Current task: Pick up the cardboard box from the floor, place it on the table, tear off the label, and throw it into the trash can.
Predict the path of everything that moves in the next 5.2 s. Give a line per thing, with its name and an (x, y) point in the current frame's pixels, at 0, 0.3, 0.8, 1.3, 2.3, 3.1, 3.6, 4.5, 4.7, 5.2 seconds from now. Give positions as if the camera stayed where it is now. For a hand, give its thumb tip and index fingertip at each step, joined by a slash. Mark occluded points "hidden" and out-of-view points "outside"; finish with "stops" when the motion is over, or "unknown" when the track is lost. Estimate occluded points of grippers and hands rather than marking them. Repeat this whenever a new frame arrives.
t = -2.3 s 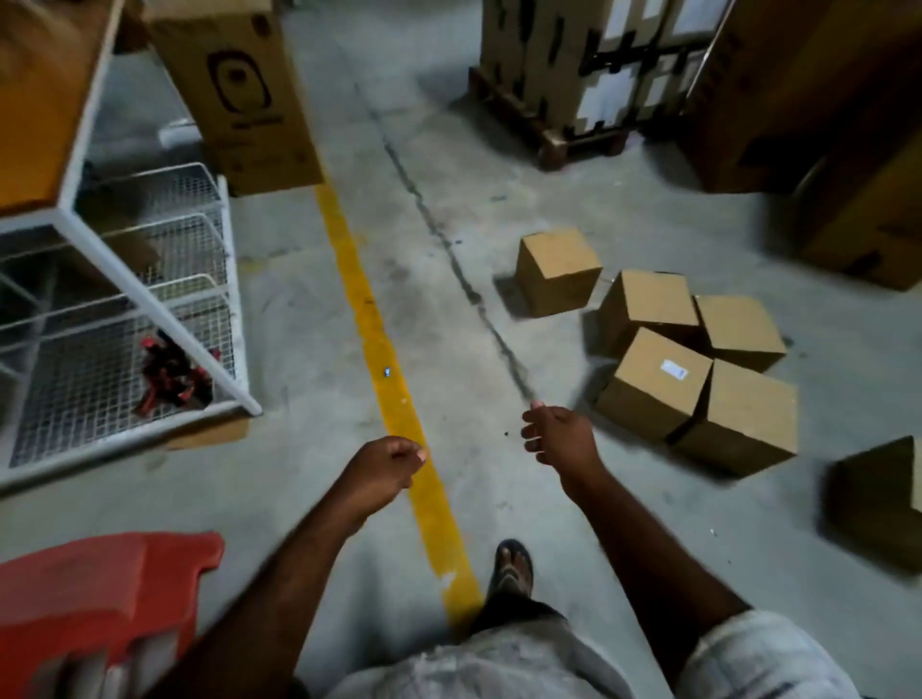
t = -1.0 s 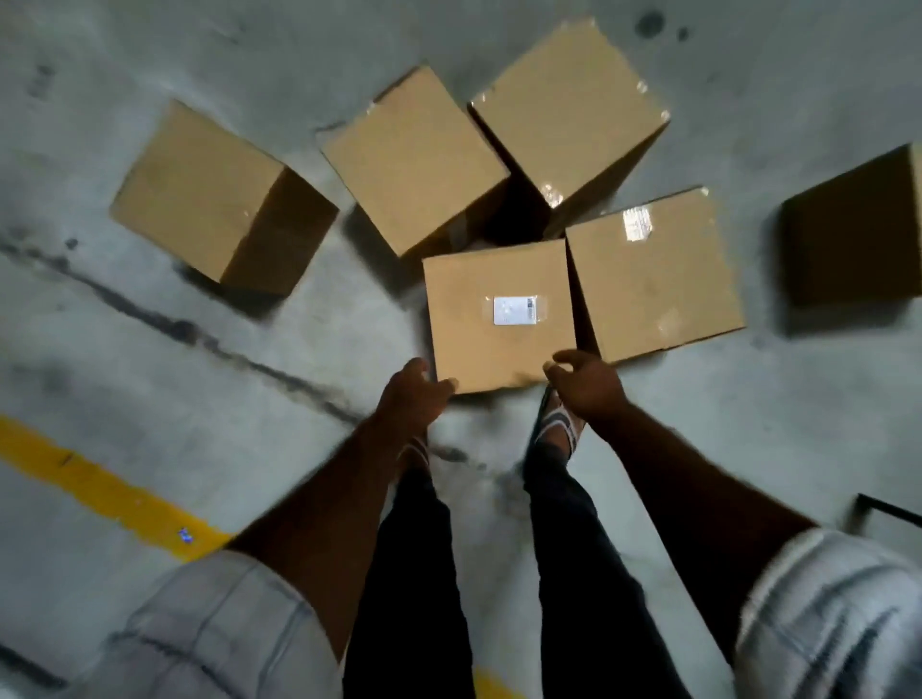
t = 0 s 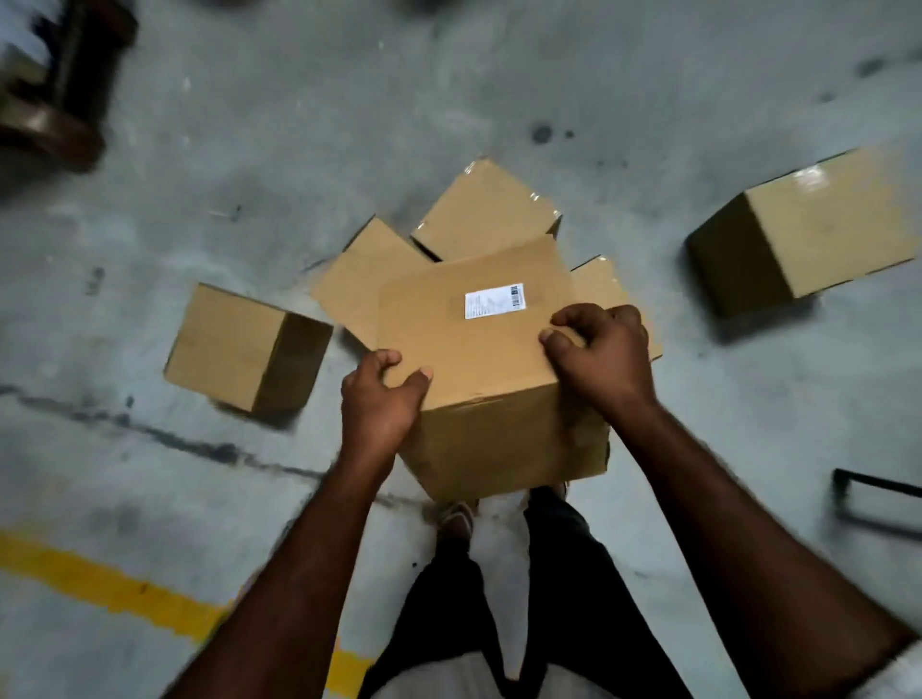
small brown cardboard box: (490, 368) (584, 365) outside hidden hidden hidden hidden hidden hidden hidden
white barcode label: (494, 300) (641, 268) hidden hidden hidden hidden hidden hidden hidden hidden
left hand: (426, 368)/(403, 355) (499, 357)/(463, 299) unknown
right hand: (545, 329)/(554, 315) (775, 364)/(756, 335) unknown

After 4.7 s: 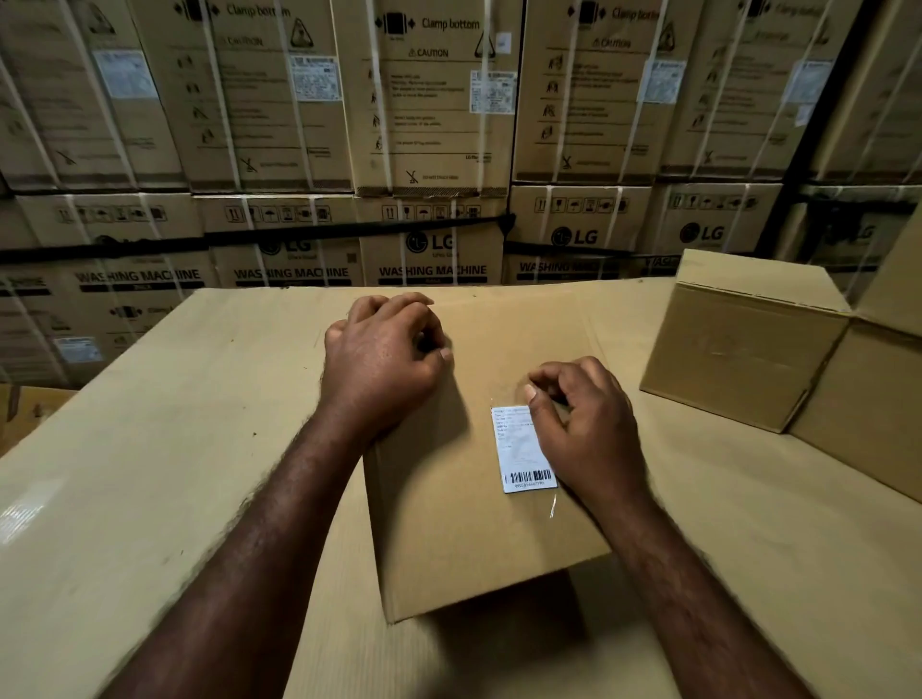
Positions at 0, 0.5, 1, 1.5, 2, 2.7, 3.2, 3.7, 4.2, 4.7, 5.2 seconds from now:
right hand: (536, 391)/(532, 382) (534, 397)/(535, 396) (543, 399)/(540, 394) (548, 396)/(544, 398) (540, 414)/(530, 404) (547, 407)/(535, 401) (544, 381)/(531, 377) (544, 379)/(539, 373) (526, 385)/(520, 384) (528, 383)/(520, 380) (527, 381)/(518, 372)

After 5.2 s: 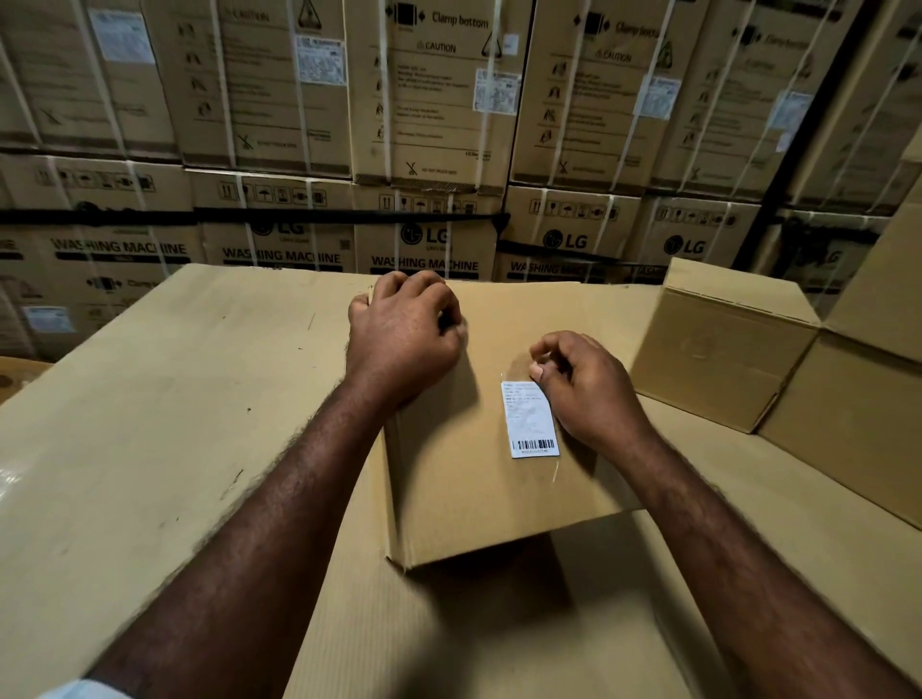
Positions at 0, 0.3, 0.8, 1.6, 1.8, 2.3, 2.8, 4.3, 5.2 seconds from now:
right hand: (536, 363)/(529, 354) (540, 375)/(532, 360) (553, 366)/(549, 356) (542, 363)/(542, 374) (528, 363)/(538, 374) (523, 368)/(527, 377) (520, 370)/(526, 378) (507, 366)/(521, 375) (517, 374)/(500, 364)

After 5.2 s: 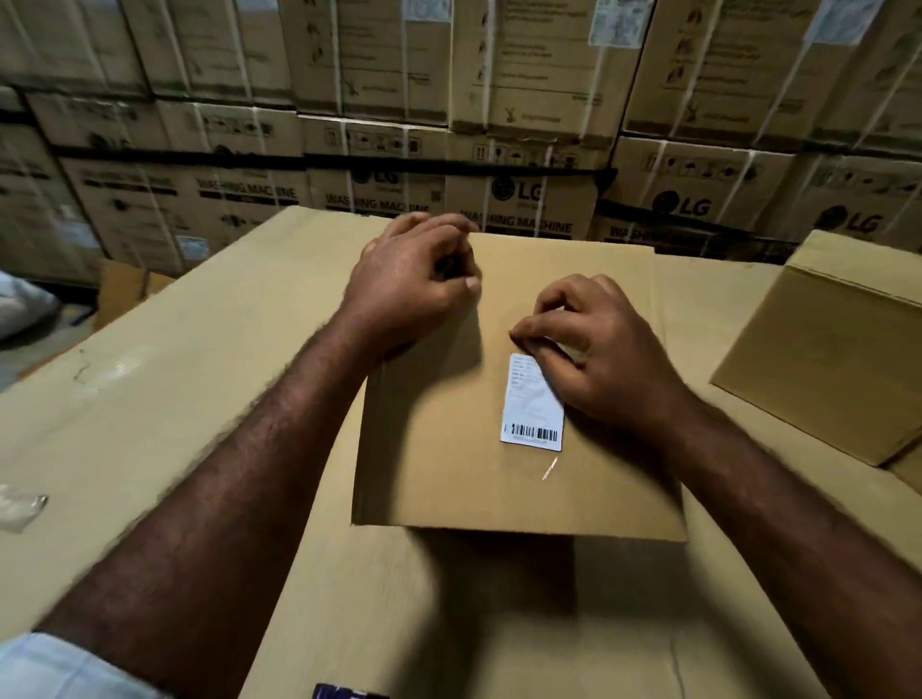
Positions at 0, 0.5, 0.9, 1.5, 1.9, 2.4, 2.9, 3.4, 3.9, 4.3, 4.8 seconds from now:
small brown cardboard box: (521, 389) (525, 388) (525, 381) (524, 385) (524, 385) (525, 386) (533, 374) (532, 376) (530, 371) (543, 364) (539, 363)
white barcode label: (534, 402) (531, 398) (533, 388) (534, 389) (532, 389) (535, 391) (543, 385) (544, 384) (543, 376) (545, 368) (553, 373)
left hand: (477, 281)/(475, 268) (476, 276)/(472, 266) (475, 272)/(471, 263) (476, 271)/(474, 262) (479, 275)/(472, 264) (479, 270)/(474, 259) (543, 340)/(530, 319) (534, 328)/(534, 321) (525, 318)/(523, 283) (537, 328)/(511, 238) (528, 346)/(562, 275)
right hand: (531, 338)/(517, 325) (526, 334)/(518, 321) (527, 325)/(513, 315) (526, 328)/(516, 320) (509, 324)/(496, 304) (552, 284)/(541, 290) (599, 274)/(594, 259) (595, 278)/(594, 258) (564, 340)/(557, 265) (563, 358)/(549, 312) (582, 318)/(553, 316)

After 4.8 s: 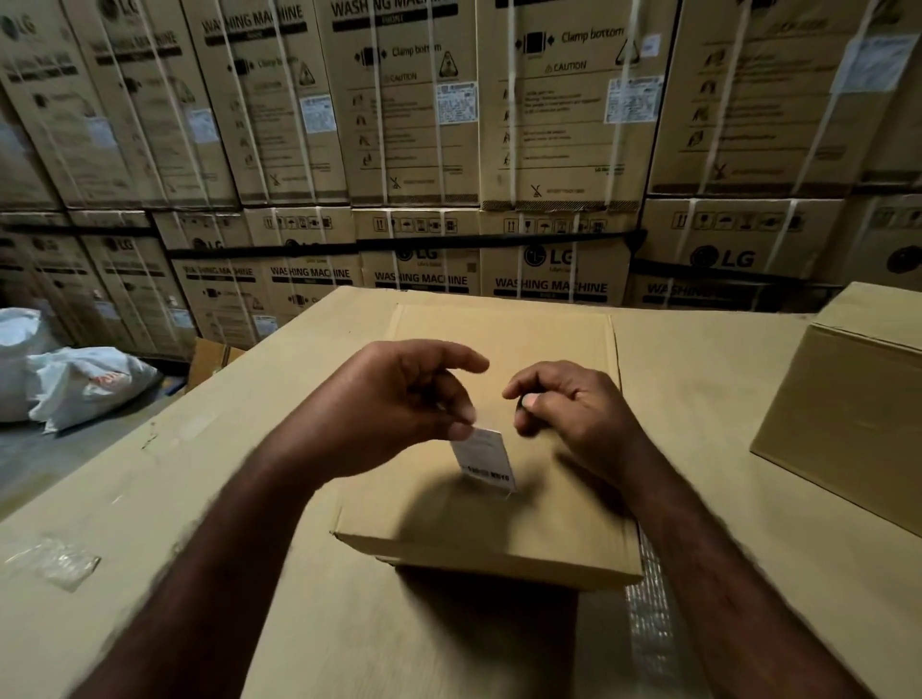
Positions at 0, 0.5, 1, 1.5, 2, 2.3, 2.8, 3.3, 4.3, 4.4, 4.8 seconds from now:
small brown cardboard box: (493, 444) (484, 441) (488, 438) (500, 447) (507, 458) (504, 467) (518, 469) (567, 461) outside outside outside
white barcode label: (484, 458) (457, 239) (468, 264) (483, 265) (490, 270) (500, 275) (488, 273) (503, 322) (857, 167) (866, 170) (920, 184)
left hand: (463, 431)/(488, 366) (427, 263)/(419, 254) (446, 277)/(447, 273) (456, 276)/(453, 274) (468, 282)/(463, 278) (478, 285)/(475, 281) (476, 291)/(475, 290) (489, 334)/(484, 345) (840, 203)/(840, 193) (845, 211)/(857, 200) (893, 214)/(889, 216)
right hand: (533, 400)/(506, 398) (508, 426)/(486, 415) (472, 448)/(485, 422) (424, 413)/(482, 368) (427, 386)/(480, 361) (460, 411)/(499, 385) (552, 418)/(609, 405) (632, 411)/(695, 437) outside outside outside

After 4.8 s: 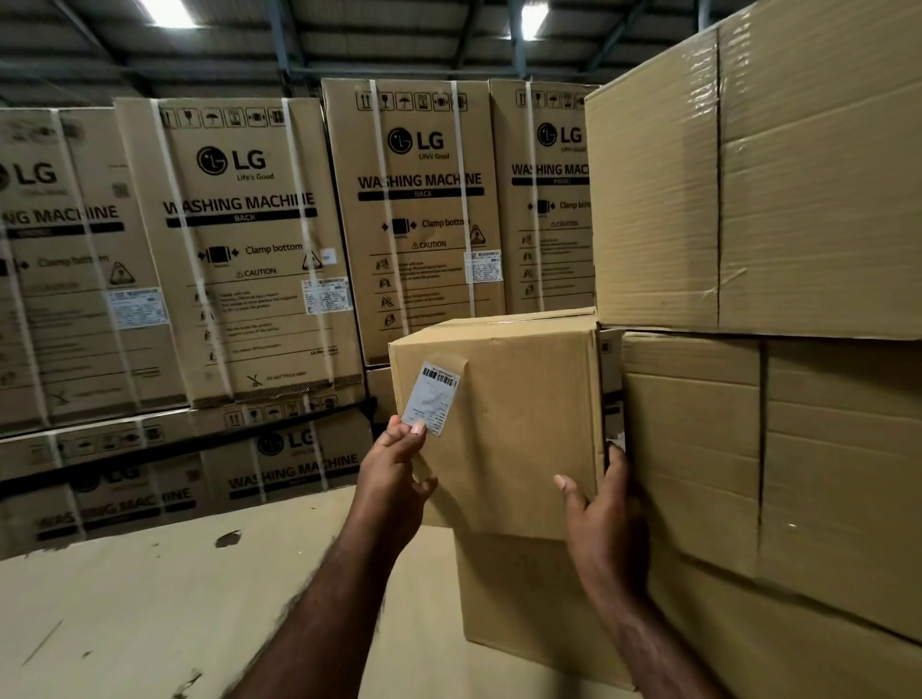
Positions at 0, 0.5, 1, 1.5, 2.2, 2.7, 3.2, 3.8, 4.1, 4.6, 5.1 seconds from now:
white barcode label: (431, 399) (452, 439) (528, 685) hidden hidden hidden hidden hidden hidden hidden hidden
left hand: (425, 425)/(419, 429) (435, 457)/(429, 464) (481, 670)/(472, 638) outside unknown
right hand: (559, 482)/(612, 451) (540, 464)/(568, 434) (547, 659)/(539, 643) unknown

